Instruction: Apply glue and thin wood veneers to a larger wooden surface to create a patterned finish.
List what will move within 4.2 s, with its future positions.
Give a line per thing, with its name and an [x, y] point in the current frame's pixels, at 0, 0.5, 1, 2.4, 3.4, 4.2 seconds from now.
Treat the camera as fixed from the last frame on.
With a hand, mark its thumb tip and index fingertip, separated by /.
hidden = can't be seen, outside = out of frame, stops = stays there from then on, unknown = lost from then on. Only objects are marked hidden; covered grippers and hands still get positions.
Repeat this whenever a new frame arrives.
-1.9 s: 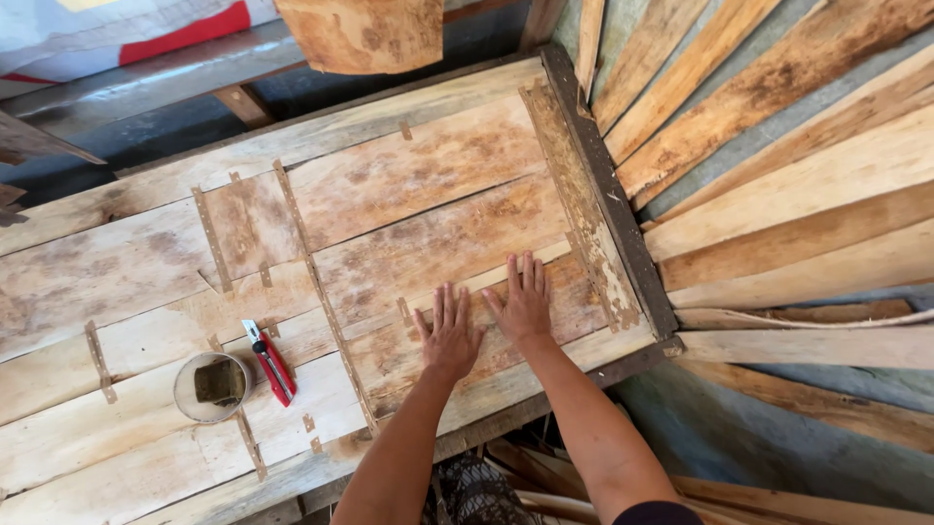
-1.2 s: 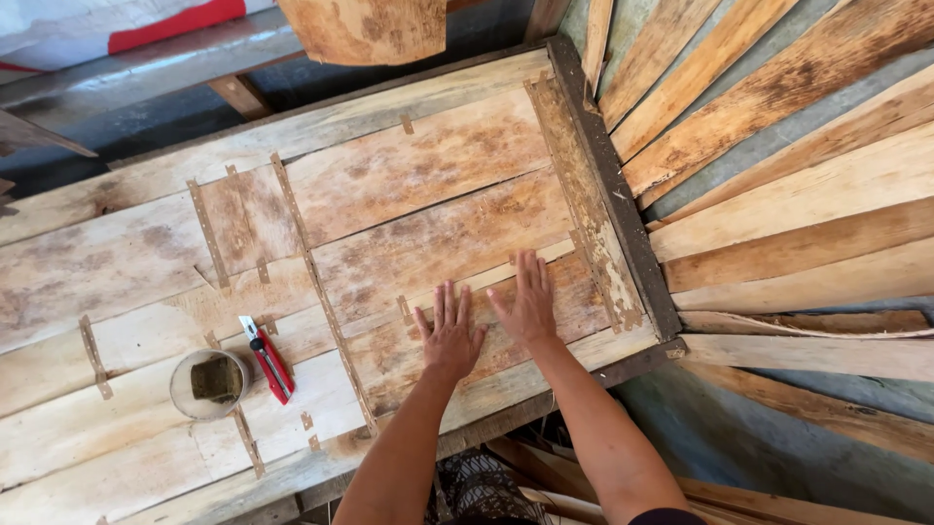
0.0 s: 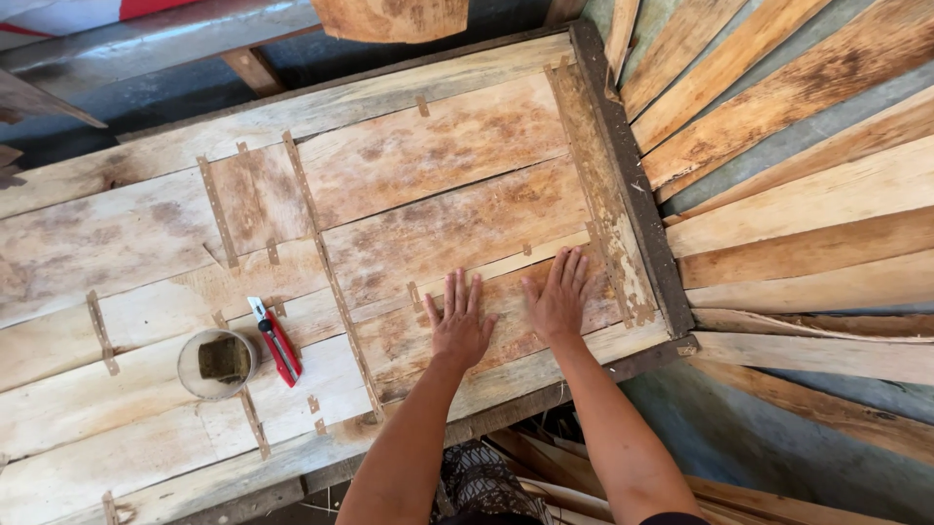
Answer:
left hand: [495, 313]/[475, 273] [448, 319]/[423, 285] [449, 360]/[422, 321] [370, 425]/[323, 400] [286, 458]/[244, 424] [183, 482]/[163, 448]
right hand: [524, 276]/[567, 247] [501, 292]/[542, 262] [496, 293]/[534, 261] [383, 433]/[382, 381] [305, 434]/[302, 411] [243, 432]/[279, 414]

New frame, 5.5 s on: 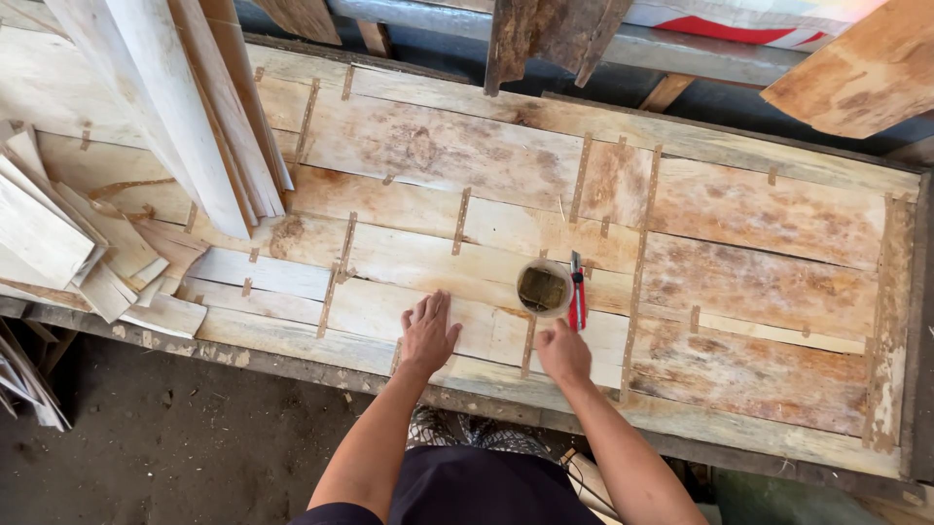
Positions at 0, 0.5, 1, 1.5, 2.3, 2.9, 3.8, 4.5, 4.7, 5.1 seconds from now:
left hand: [458, 326]/[443, 293] [456, 285]/[442, 248] [456, 288]/[445, 250] [457, 289]/[445, 253] [457, 289]/[445, 251] [457, 288]/[445, 251] [457, 288]/[445, 251] [456, 287]/[446, 249] [455, 289]/[445, 250] [439, 293]/[447, 256]
right hand: [543, 333]/[551, 335] [576, 315]/[590, 303] [535, 248]/[539, 241] [454, 248]/[481, 248] [458, 247]/[483, 243] [455, 251]/[482, 243] [463, 201]/[481, 229] [458, 239]/[485, 236] [454, 258]/[475, 230] [457, 264]/[472, 237]

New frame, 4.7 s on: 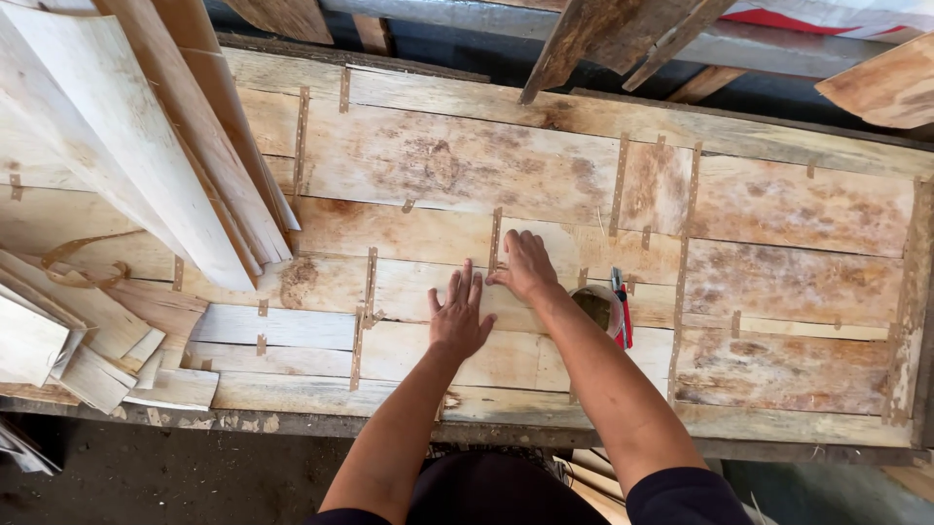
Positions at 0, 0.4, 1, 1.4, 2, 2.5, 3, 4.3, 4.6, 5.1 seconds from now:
red utility knife: [622, 306] [622, 306] [622, 306] [622, 306] [636, 305] [672, 289] [541, 318] [526, 341] [536, 341] [551, 316]
clear plastic cup with sponge: [597, 309] [597, 309] [597, 309] [632, 300] [618, 306] stops
left hand: [494, 318]/[476, 275] [475, 322]/[479, 280] [477, 350]/[462, 312] [498, 364]/[497, 329] [505, 366]/[500, 331] [507, 366]/[501, 333] [506, 371]/[507, 336] [521, 374]/[523, 339] [489, 368]/[505, 339] [497, 374]/[497, 320]
right hand: [487, 284]/[509, 250] [494, 292]/[509, 262] [504, 364]/[507, 336] [576, 340]/[581, 318] [655, 339]/[673, 318] [684, 323]/[701, 312] [568, 349]/[574, 339] [545, 360]/[546, 334] [553, 369]/[551, 336] [558, 351]/[573, 320]

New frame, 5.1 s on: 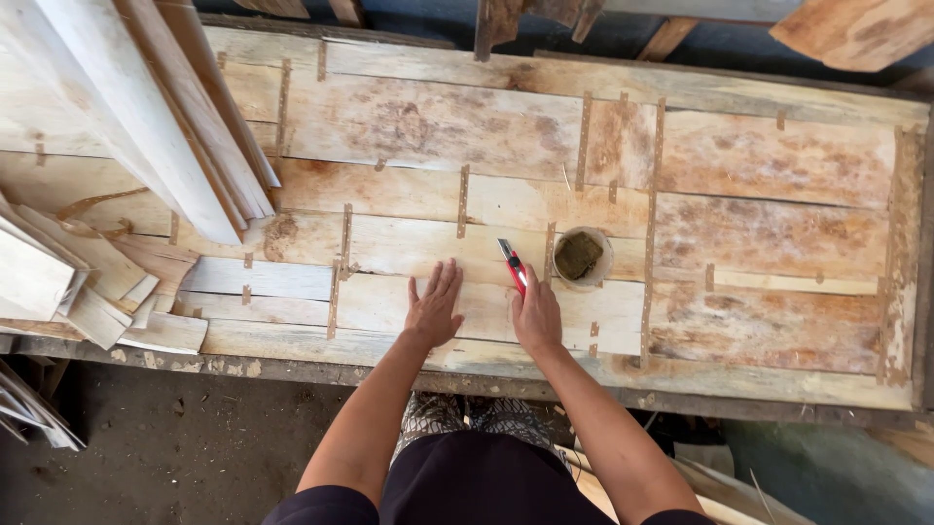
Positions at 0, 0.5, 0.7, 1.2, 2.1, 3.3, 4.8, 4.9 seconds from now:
long brown paper tape strip: [82, 206] [82, 206] [82, 206] [82, 206] [130, 217] [102, 157] [25, 132] [25, 132]
left hand: [459, 318]/[458, 266] [458, 316]/[451, 274] [454, 318]/[446, 279] [387, 297]/[384, 291] [152, 198]/[144, 186] [112, 205]/[126, 211] [290, 290]/[300, 284] [289, 292]/[298, 288]
right hand: [516, 294]/[530, 265] [496, 314]/[496, 288] [490, 325]/[492, 294] [439, 291]/[447, 292] [146, 251]/[150, 246] [90, 213]/[105, 215] [317, 279]/[325, 261] [324, 279]/[331, 264]

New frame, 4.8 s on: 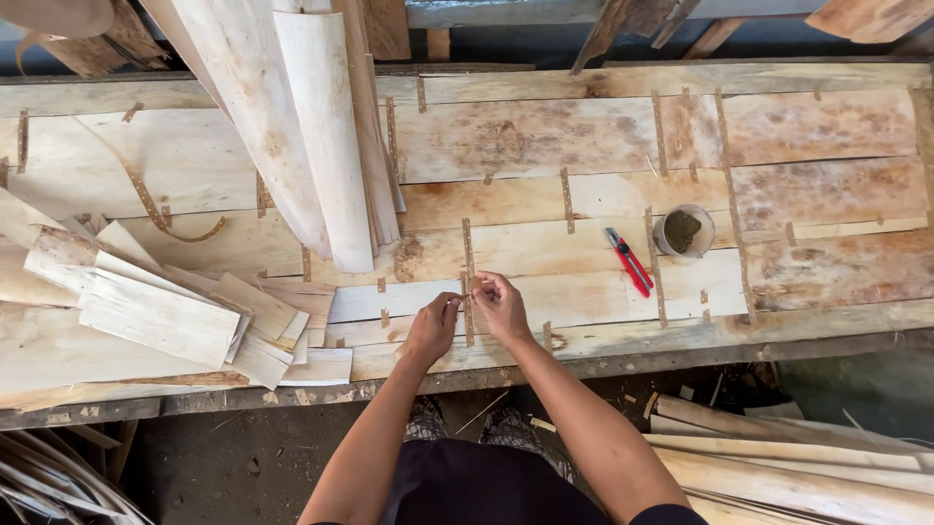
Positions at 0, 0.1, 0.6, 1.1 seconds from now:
short brown paper tape piece: [467, 296] [467, 297] [439, 288] [439, 271]
left hand: [457, 302]/[458, 297] [454, 305]/[455, 302] [419, 294]/[425, 288] [410, 282]/[414, 273]
right hand: [473, 289]/[473, 273] [476, 290]/[476, 276] [455, 280]/[458, 269] [465, 276]/[470, 262]

